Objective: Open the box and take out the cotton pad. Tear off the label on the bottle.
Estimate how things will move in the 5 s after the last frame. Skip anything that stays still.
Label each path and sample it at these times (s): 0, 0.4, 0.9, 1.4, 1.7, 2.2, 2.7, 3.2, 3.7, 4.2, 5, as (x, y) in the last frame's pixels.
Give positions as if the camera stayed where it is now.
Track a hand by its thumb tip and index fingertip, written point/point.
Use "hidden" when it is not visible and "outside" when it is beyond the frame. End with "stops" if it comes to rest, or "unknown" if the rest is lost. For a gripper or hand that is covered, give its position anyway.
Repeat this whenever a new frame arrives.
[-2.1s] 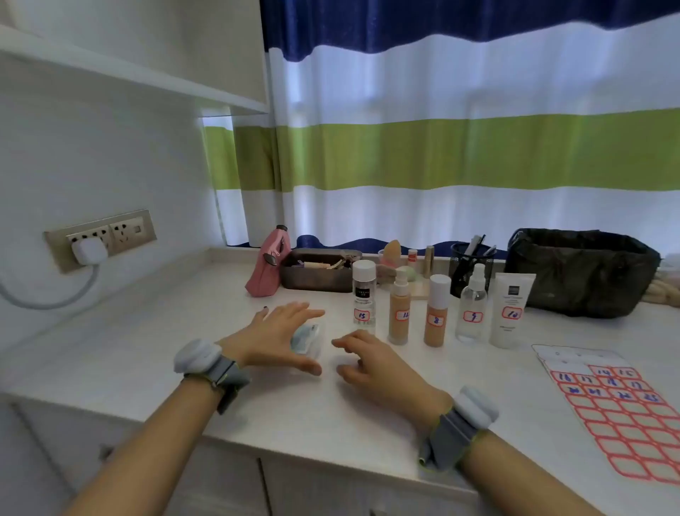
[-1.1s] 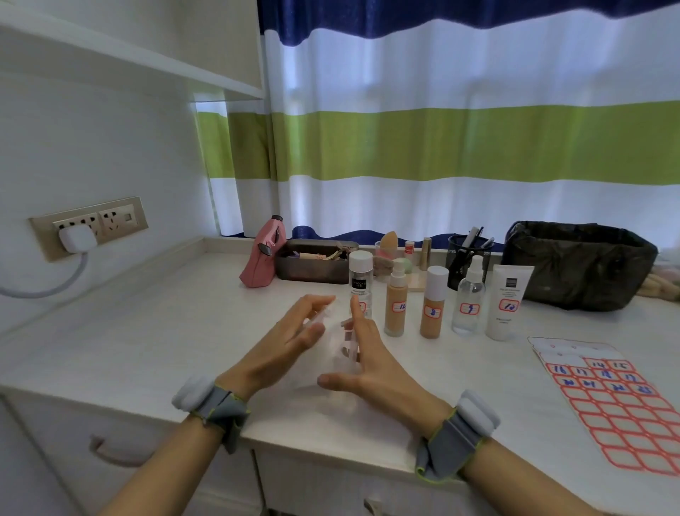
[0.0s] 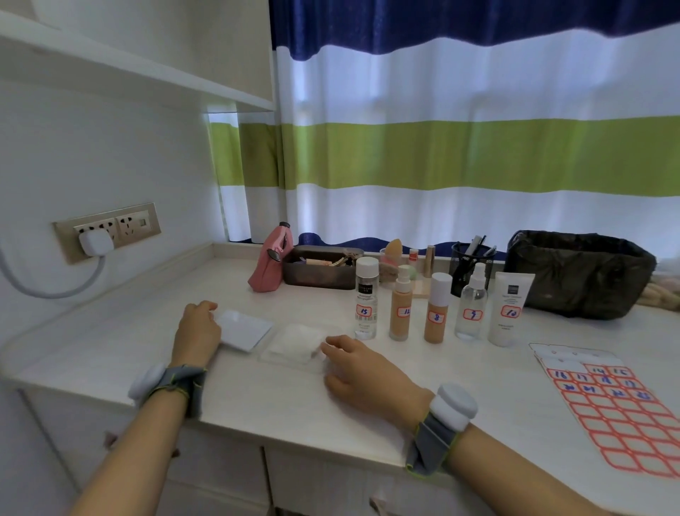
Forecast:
clear bottle with white cap and black logo: (365, 298) (365, 298) (365, 298) (374, 302) (403, 311) (418, 308) (420, 317) stops
red-bordered sticker label numbered 13: (364, 312) (364, 312) (369, 312) (374, 313) (400, 324) (411, 320) (414, 330) stops
left hand: (207, 317)/(212, 306) (257, 307)/(245, 281) (383, 293)/(349, 261) (380, 282)/(363, 262) (409, 293)/(396, 271) (415, 327)/(405, 301) (415, 334)/(407, 323) (410, 329)/(406, 317) (408, 328)/(407, 329) (401, 324)/(401, 321) (401, 325)/(402, 316)
right hand: (327, 370)/(319, 338) (346, 367)/(337, 333) (389, 348)/(375, 334) (387, 343)/(400, 295) (391, 343)/(393, 312) (401, 340)/(413, 305) stops

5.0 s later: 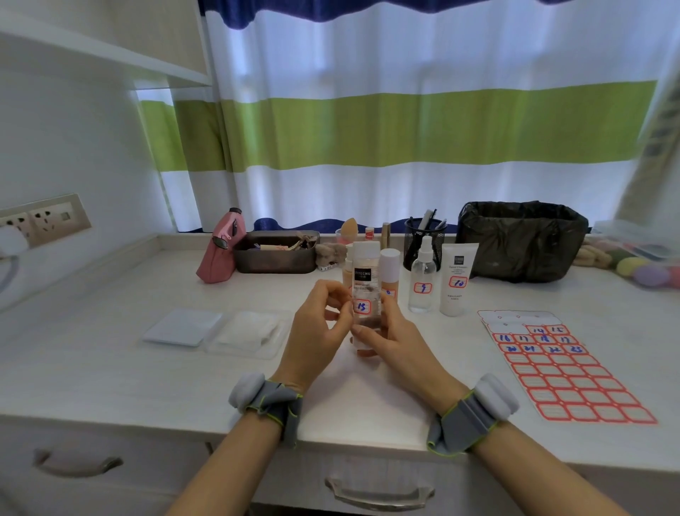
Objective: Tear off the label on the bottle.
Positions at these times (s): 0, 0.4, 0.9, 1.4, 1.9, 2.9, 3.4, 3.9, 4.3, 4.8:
clear bottle with white cap and black logo: (365, 296) (363, 296) (367, 294) (368, 288) (370, 279) (378, 274) (379, 277) (375, 275) (374, 280) (371, 283)
red-bordered sticker label numbered 13: (361, 307) (360, 310) (361, 308) (359, 308) (359, 306) (349, 312) (354, 307) (357, 311) (354, 316) (345, 336)
left hand: (350, 304)/(348, 295) (349, 304)/(348, 302) (352, 308)/(348, 304) (350, 309)/(347, 309) (350, 305)/(354, 311) (344, 307)/(334, 301) (348, 304)/(353, 302) (352, 306)/(346, 299) (347, 312)/(351, 309) (355, 332)/(355, 331)
right hand: (352, 321)/(362, 286) (352, 323)/(360, 284) (351, 324)/(367, 286) (352, 318)/(373, 272) (356, 311)/(386, 259) (362, 316)/(384, 260) (360, 313)/(384, 259) (360, 316)/(379, 265) stops

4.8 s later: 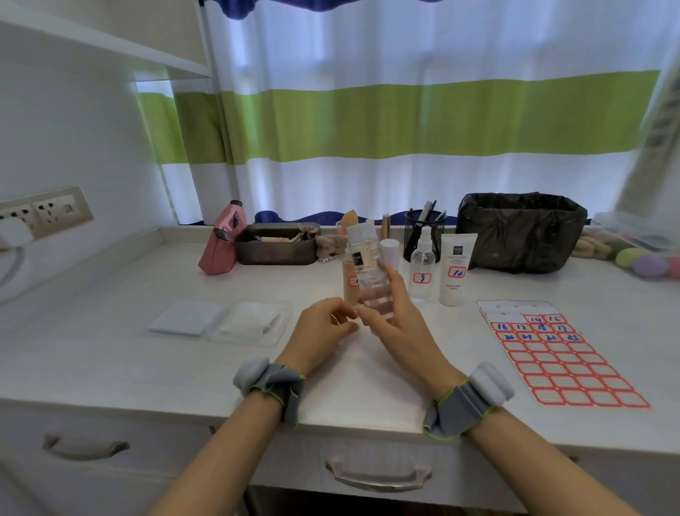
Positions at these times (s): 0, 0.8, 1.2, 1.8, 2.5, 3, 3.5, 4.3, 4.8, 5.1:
clear bottle with white cap and black logo: (371, 272) (323, 278) (326, 274) (328, 277) (339, 271) (362, 271) (370, 273) (368, 283) (366, 288) (372, 283)
red-bordered sticker label numbered 13: (345, 323) (331, 353) stops
thin white cotton pad: hidden hidden hidden (262, 307) (260, 285) (351, 273) (365, 275) (367, 284) (364, 282) (374, 301)
left hand: (355, 321)/(355, 320) (238, 314)/(246, 313) (269, 319)/(263, 311) (257, 296)/(256, 303) (258, 266)/(265, 270) (348, 283)/(353, 275) (351, 274)/(356, 265) (359, 288)/(365, 281) (353, 281)/(357, 271) (365, 298)/(372, 293)
right hand: (355, 304)/(376, 257) (314, 313)/(327, 262) (314, 305)/(327, 256) (319, 309)/(332, 260) (326, 302)/(341, 254) (370, 291)/(363, 254) (376, 290)/(363, 265) (368, 309)/(368, 266) (369, 321)/(365, 278) (370, 315)/(368, 271)

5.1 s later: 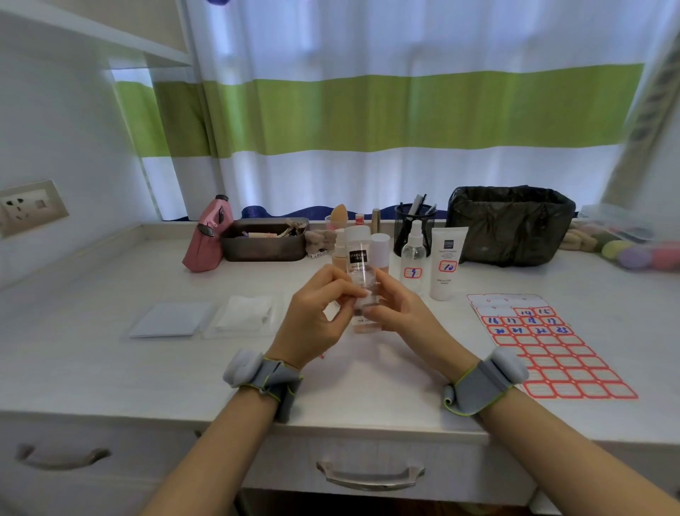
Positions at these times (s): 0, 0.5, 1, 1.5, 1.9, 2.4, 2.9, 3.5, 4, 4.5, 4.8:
thin white cotton pad: (364, 297) (356, 281) (358, 283) (362, 302) (356, 283) (360, 282) (364, 296) (359, 291) (371, 288) (368, 282) (348, 296)
left hand: (355, 294)/(362, 288) (345, 283)/(351, 277) (343, 279)/(352, 269) (354, 295)/(361, 294) (343, 281)/(351, 277) (348, 286)/(352, 276) (357, 294)/(361, 287) (371, 295)/(355, 263) (372, 289)/(362, 267) (358, 284)/(374, 286) (339, 271)/(363, 281)
right hand: (361, 312)/(358, 267) (360, 316)/(356, 270) (361, 320)/(358, 269) (356, 313)/(363, 265) (355, 317)/(358, 267) (359, 314)/(364, 265) (358, 306)/(368, 258) (374, 283)/(365, 260) (377, 282)/(375, 267) (381, 280)/(374, 273) (364, 299)/(350, 286)

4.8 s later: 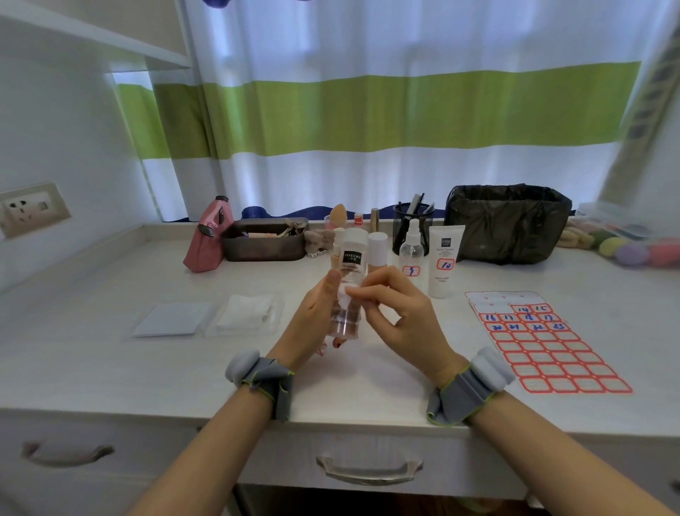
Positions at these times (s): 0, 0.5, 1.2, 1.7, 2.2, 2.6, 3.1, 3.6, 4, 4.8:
clear bottle with white cap and black logo: (350, 284) (348, 284) (350, 288) (346, 285) (344, 282) (345, 285) (347, 286) (345, 286) (314, 262) (310, 262)
thin white cotton pad: (346, 294) (356, 285) (346, 295) (349, 297) (349, 298) (348, 303) (346, 302) (345, 302) (341, 308) (339, 338)
left hand: (337, 269)/(361, 279) (343, 272)/(359, 278) (350, 278)/(368, 272) (348, 277)/(358, 260) (342, 276)/(355, 257) (342, 277)/(360, 266) (340, 275)/(360, 266) (344, 272)/(358, 262) (316, 254)/(313, 235) (320, 266)/(306, 238)
right hand: (362, 297)/(348, 284) (369, 286)/(360, 279) (357, 299)/(350, 286) (358, 297)/(353, 293) (357, 298)/(354, 290) (354, 302)/(355, 297) (354, 303)/(346, 293) (352, 298)/(345, 292) (350, 306)/(345, 303) (349, 330)/(333, 328)

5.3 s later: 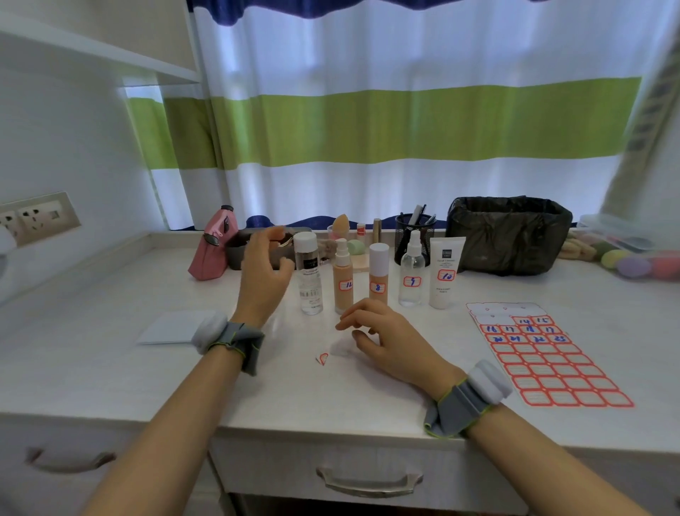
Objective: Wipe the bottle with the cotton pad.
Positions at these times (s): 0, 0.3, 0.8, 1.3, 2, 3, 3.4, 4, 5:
beige foundation pump bottle: (343, 280) (343, 280) (346, 282) (337, 288) (372, 283) (371, 289) (373, 292) (364, 294) (318, 298)
red-bordered sticker label numbered 12: (346, 285) (346, 285) (346, 288) (338, 294) (372, 290) (365, 292) (344, 290) (343, 345) (336, 345)
left hand: (286, 257)/(283, 229) (341, 253)/(339, 222) (348, 246)/(343, 233) (338, 243)/(339, 232) (373, 275)/(361, 249) (357, 284)/(355, 272) (339, 282)/(340, 274) (338, 340)/(340, 338) (259, 321)/(250, 318)
right hand: (353, 331)/(336, 325) (355, 328)/(337, 322) (356, 327)/(339, 322) (358, 316)/(356, 290) (361, 300)/(371, 274) (355, 307)/(371, 277) (356, 305)/(377, 278) (352, 311)/(370, 281) (315, 314)/(330, 283)

